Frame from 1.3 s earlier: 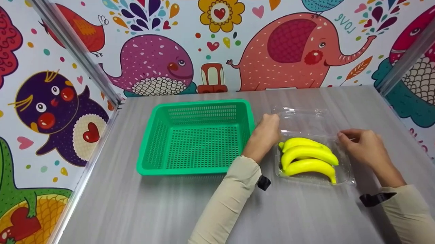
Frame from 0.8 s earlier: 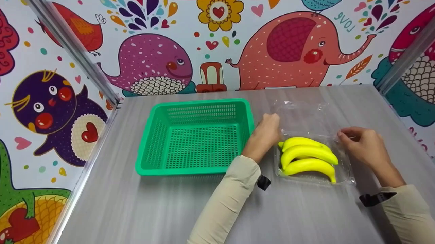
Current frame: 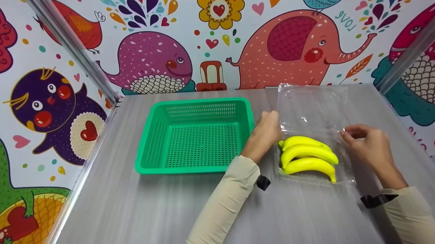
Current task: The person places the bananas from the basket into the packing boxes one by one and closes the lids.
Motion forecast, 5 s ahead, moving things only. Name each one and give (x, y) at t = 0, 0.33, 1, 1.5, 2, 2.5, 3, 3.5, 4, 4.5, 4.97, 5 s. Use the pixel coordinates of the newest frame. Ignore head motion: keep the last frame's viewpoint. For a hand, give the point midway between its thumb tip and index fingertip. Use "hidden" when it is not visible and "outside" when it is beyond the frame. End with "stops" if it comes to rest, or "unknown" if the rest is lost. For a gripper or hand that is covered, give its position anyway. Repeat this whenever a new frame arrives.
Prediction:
clear plastic clamshell box: (313, 140) (314, 139) (315, 141) (315, 144) (315, 149) (315, 154) (315, 156) stops
left hand: (280, 131) (280, 128) (279, 126) (279, 117) (279, 124) (280, 137) (279, 146) (282, 155) (282, 164) (277, 170) (281, 169) (281, 169)
right hand: (342, 135) (342, 136) (350, 130) (356, 129) (357, 136) (361, 143) (361, 152) (361, 160) (357, 166) (353, 169) (349, 170) (349, 170)

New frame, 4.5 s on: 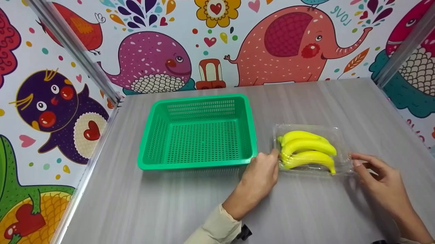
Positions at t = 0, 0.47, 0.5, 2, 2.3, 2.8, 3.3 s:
left hand: (276, 163) (280, 162) (280, 162) (280, 158) (279, 158) stops

